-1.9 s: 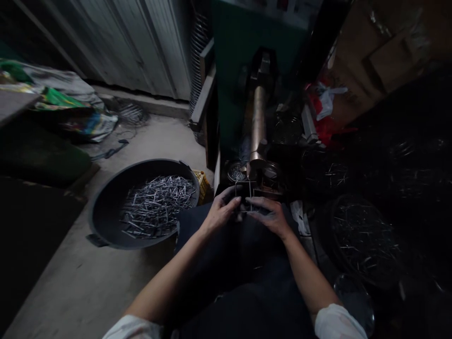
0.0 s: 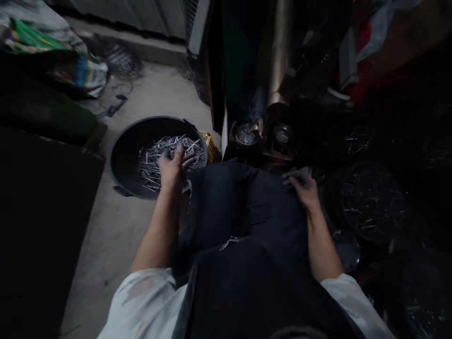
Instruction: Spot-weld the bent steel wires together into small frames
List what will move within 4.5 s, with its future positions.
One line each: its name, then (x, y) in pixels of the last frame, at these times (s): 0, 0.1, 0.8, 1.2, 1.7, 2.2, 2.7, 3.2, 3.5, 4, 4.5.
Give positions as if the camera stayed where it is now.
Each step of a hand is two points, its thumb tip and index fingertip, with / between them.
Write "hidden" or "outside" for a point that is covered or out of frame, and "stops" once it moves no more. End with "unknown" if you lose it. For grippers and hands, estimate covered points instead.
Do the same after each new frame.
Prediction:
bent steel wire frame: hidden hidden (260, 192) (255, 185) (253, 177) (254, 171) (254, 165) (255, 162) (255, 156) (255, 150) (254, 150)
left hand: (187, 146)/(184, 145) (206, 166)/(197, 158) (259, 194)/(257, 191) (251, 186)/(249, 190) (255, 181)/(252, 181) (256, 177)/(252, 178) (255, 172)/(252, 174) (257, 168)/(254, 170) (256, 161)/(254, 164) (255, 155)/(253, 159) (256, 154)/(254, 157)
right hand: (289, 178)/(287, 178) (290, 179)/(288, 182) (265, 189)/(266, 196) (269, 177)/(274, 171) (255, 197)/(253, 178) (258, 192)/(255, 172) (259, 189)/(256, 167) (260, 185)/(257, 164) (260, 178)/(257, 158) (260, 173)/(257, 153) (260, 170)/(257, 152)

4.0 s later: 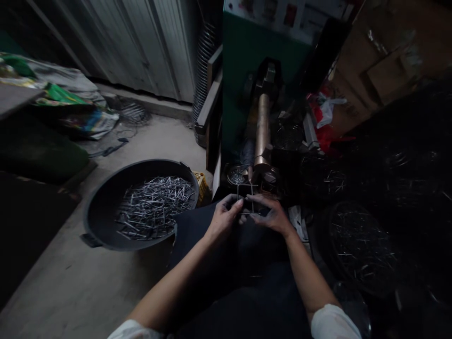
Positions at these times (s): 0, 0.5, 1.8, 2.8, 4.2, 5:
bent steel wire frame: (245, 195) (245, 195) (242, 170) hidden hidden hidden
left hand: (245, 200)/(244, 202) (246, 199)/(245, 201) (246, 173)/(242, 177) (179, 224)/(179, 227) unknown
right hand: (250, 216)/(247, 198) (250, 213)/(248, 197) (259, 181)/(258, 180) (262, 221)/(264, 218) (243, 217)/(245, 213) (269, 215)/(266, 212)

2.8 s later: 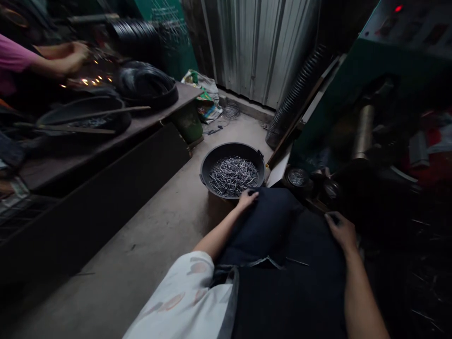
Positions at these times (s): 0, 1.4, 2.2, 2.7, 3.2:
right hand: (325, 215)/(325, 215) (304, 206)/(305, 205) (334, 213)/(327, 212) (330, 211)/(327, 211) (322, 224)/(323, 224)

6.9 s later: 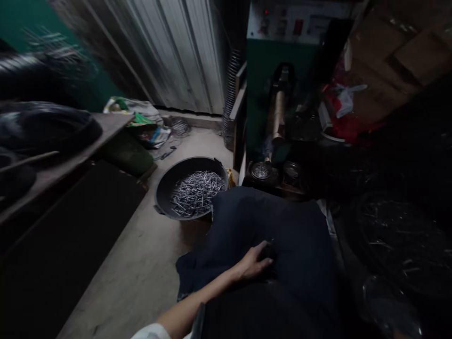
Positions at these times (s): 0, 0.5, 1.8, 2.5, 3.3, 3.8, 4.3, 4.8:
bent steel wire frame: hidden (257, 210) (263, 182) (264, 177) (264, 168) (263, 158) (262, 152) (209, 176)
bunch of short steel wires: hidden (365, 247) (280, 196) (279, 192) (280, 181) (282, 172) (291, 190) (299, 208)
left hand: (273, 263)/(274, 250) (256, 210)/(254, 205) (264, 186)/(260, 182) (264, 181)/(261, 178) (264, 170)/(261, 168) (264, 159)/(261, 158) (263, 152)/(260, 152) (218, 169)/(213, 171)

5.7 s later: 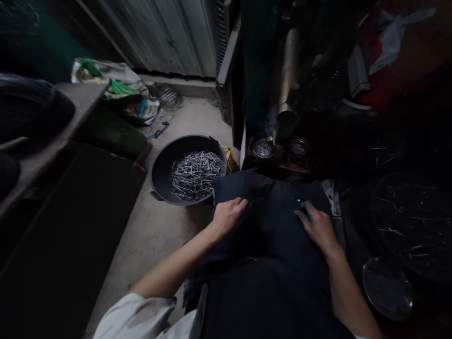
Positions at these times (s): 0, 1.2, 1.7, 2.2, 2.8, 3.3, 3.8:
bent steel wire frame: (253, 204) (270, 167) (269, 158) (267, 153) (267, 140) (266, 132) (262, 134)
bunch of short steel wires: (302, 207) (288, 187) (287, 178) (287, 175) hidden hidden hidden
left hand: (245, 208)/(244, 211) (270, 175)/(267, 171) (269, 167)/(267, 164) (267, 163)/(266, 159) (270, 146)/(269, 143) (269, 135)/(266, 135) (265, 137)/(262, 135)
right hand: (297, 210)/(300, 209) (274, 188)/(271, 174) (273, 180)/(270, 167) (273, 175)/(270, 162) (276, 156)/(278, 156) (280, 144)/(279, 147) (287, 163)/(288, 157)

